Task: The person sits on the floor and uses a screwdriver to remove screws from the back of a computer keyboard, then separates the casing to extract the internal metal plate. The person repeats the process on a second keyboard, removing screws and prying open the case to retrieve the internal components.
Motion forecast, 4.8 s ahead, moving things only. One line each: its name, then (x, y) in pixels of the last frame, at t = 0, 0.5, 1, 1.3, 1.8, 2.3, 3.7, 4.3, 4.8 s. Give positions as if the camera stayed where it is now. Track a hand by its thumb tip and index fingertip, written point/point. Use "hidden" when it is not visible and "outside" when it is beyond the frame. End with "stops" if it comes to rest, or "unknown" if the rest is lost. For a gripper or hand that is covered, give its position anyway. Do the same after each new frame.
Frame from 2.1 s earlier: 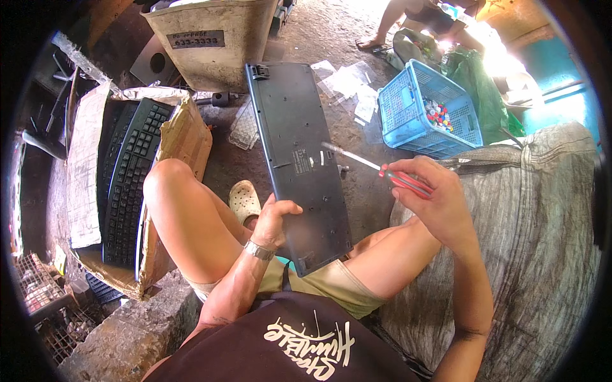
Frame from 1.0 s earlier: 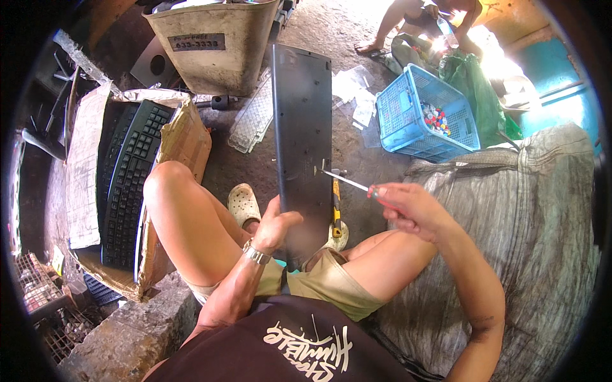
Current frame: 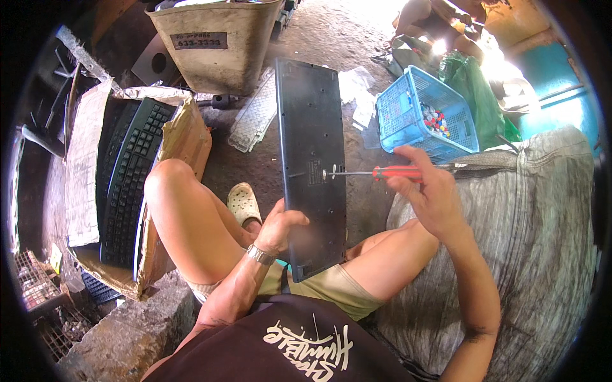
black keyboard with removable back casing: (313, 167) (312, 167) (309, 171) (309, 172) (316, 166) (317, 167) (296, 172) (277, 157) (289, 165)
red-handled screwdriver: (378, 173) (375, 168) (372, 177) (367, 174) (373, 160) (368, 161) (351, 155) (314, 101) (340, 151)
left hand: (305, 217)/(308, 200) (305, 216)/(308, 200) (301, 218)/(300, 202) (303, 219)/(303, 201) (309, 220)/(309, 204) (311, 222)/(317, 204) (289, 191)/(288, 182) (261, 181)/(262, 178) (280, 206)/(279, 195)
right hand: (394, 182)/(396, 155) (393, 183)/(393, 153) (387, 183)/(389, 153) (383, 171)/(389, 157) (387, 162)/(394, 156) (381, 163)/(389, 159) (361, 155)/(372, 134) (310, 97)/(311, 103) (356, 149)/(363, 137)

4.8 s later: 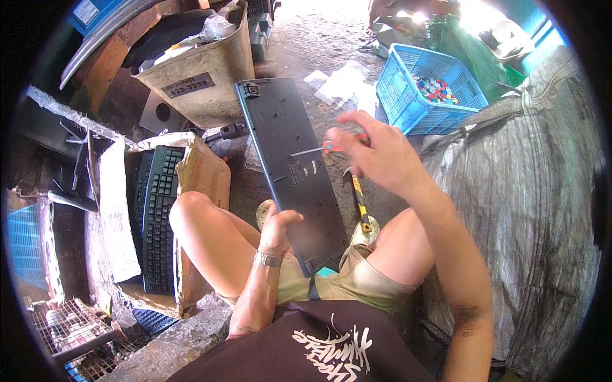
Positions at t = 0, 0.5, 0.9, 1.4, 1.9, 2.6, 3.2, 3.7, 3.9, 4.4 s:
black keyboard with removable back casing: (296, 174) (290, 170) (290, 169) (308, 163) (314, 168) (315, 171) (304, 179) (301, 179) (303, 177) (287, 185)
red-handled screwdriver: (328, 147) (378, 139) (353, 149) (345, 137) (342, 133) (332, 134) (372, 146) (376, 230) (383, 230) (433, 199)
left hand: (297, 213)/(295, 203) (296, 211)/(294, 198) (297, 213)/(295, 196) (313, 221)/(314, 204) (315, 224)/(318, 205) (317, 225)/(319, 208) (302, 215)/(310, 200) (296, 209)/(309, 193) (298, 209)/(310, 191) (313, 215)/(307, 196)
right hand: (340, 141)/(347, 128) (397, 135)/(399, 140) (370, 142)/(367, 141) (318, 164)/(323, 164) (321, 168)/(325, 166) (323, 168)/(326, 164) (383, 174)/(379, 153) (397, 240)/(394, 225) (407, 242)/(405, 228) (458, 222)/(460, 204)

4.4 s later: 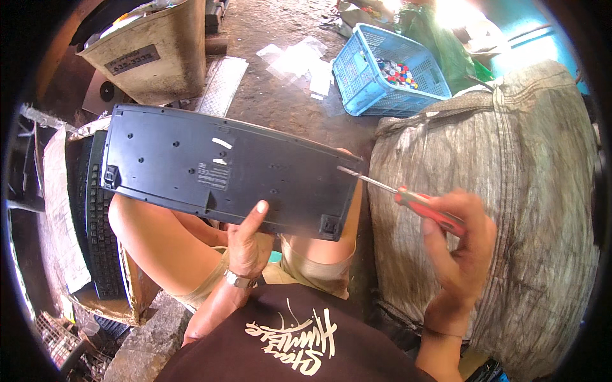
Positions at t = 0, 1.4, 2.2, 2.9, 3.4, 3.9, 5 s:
black keyboard with removable back casing: (232, 172) (224, 185) (225, 185) (221, 179) stops
red-handled screwdriver: (402, 195) (366, 190) (346, 210) (342, 185) (351, 184) (366, 180) (375, 163)
left hand: (262, 204)/(254, 182) (263, 213)/(253, 194) (266, 214)/(250, 191) (308, 266)/(307, 241) (303, 195)/(311, 169) (333, 183)/(337, 175) (343, 172)/(346, 153)
right hand: (428, 221)/(433, 203) (399, 208)/(401, 190) (373, 247)/(365, 230) (352, 184)/(369, 181) (366, 193)/(381, 178) (369, 211)/(376, 197) (398, 167)/(389, 146)

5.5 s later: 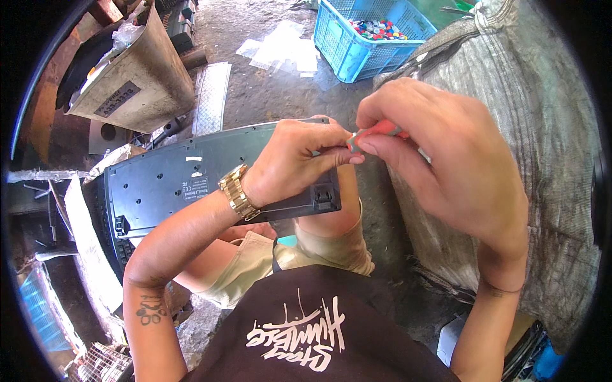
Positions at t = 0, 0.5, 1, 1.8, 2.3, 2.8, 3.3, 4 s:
red-handled screwdriver: (360, 140) (355, 168) (356, 182) (366, 176) (357, 159) (363, 220) (354, 248) (354, 251)
left hand: (356, 159)/(359, 144) (347, 176)/(356, 164) (361, 180)/(359, 169) (362, 182)/(358, 167) (355, 166)/(360, 151) (357, 218)/(361, 208) (345, 235)/(350, 228) (347, 235)/(353, 226)
right hand: (381, 140)/(382, 126) (380, 184)/(395, 178) (388, 214)/(386, 183) (409, 194)/(395, 167) (399, 171)/(375, 121) (398, 232)/(394, 208) (374, 270)/(375, 257) (391, 289)/(370, 261)

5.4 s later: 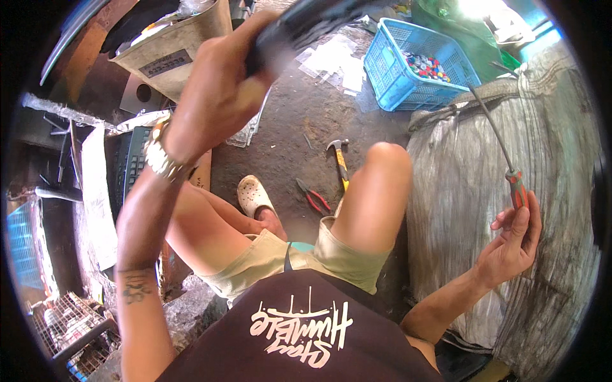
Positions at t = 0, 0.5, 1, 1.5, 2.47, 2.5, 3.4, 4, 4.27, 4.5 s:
black keyboard with removable back casing: (311, 21) (322, 130) (293, 173) (289, 174) (291, 210) stops
red-handled screwdriver: (513, 174) (455, 155) (372, 158) stops
translucent keyboard membrane sheet: hidden hidden hidden hidden (306, 196) (307, 195) (315, 165) (296, 166) stops
left hand: (277, 74)/(284, 45) (313, 141)/(316, 129) (315, 189)/(318, 172) (304, 166)/(296, 160) (291, 200)/(291, 194) (292, 200)/(292, 196) (286, 147)/(294, 130) (303, 211)/(295, 209) (308, 225)/(308, 232) (297, 215)/(301, 219)
right hand: (523, 211)/(528, 193) (470, 174)/(469, 162) (372, 164)/(373, 167) (319, 167)/(321, 154) (330, 205)/(327, 201) (331, 199)/(329, 196) (361, 166)/(367, 162) (346, 168)/(350, 177) (344, 172)/(347, 174) (347, 171)/(348, 172)

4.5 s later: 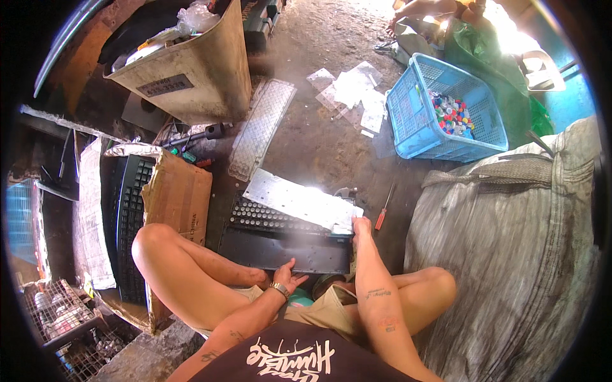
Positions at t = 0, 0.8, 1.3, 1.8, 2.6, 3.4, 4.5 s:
black keyboard with removable back casing: (285, 251) (289, 244) (278, 225) (283, 220) (80, 236) hidden hidden
black keyboard key panel: (289, 220) (329, 131) (357, 87) (363, 60) hidden hidden hidden
translucent keyboard membrane sheet: (302, 202) (361, 132) (378, 106) (384, 81) hidden hidden hidden
left hand: (293, 257)/(296, 259) (292, 256)/(296, 254) (276, 249)/(279, 245) (280, 245)/(283, 241) (81, 250)/(81, 227) (78, 277)/(78, 279) (119, 146)/(116, 146)
right hand: (351, 215)/(352, 214) (392, 175)/(391, 174) (384, 146)/(381, 150) (371, 117)/(379, 119) (394, 112)/(390, 115) (425, 134)/(426, 131) (346, 323)/(339, 322)

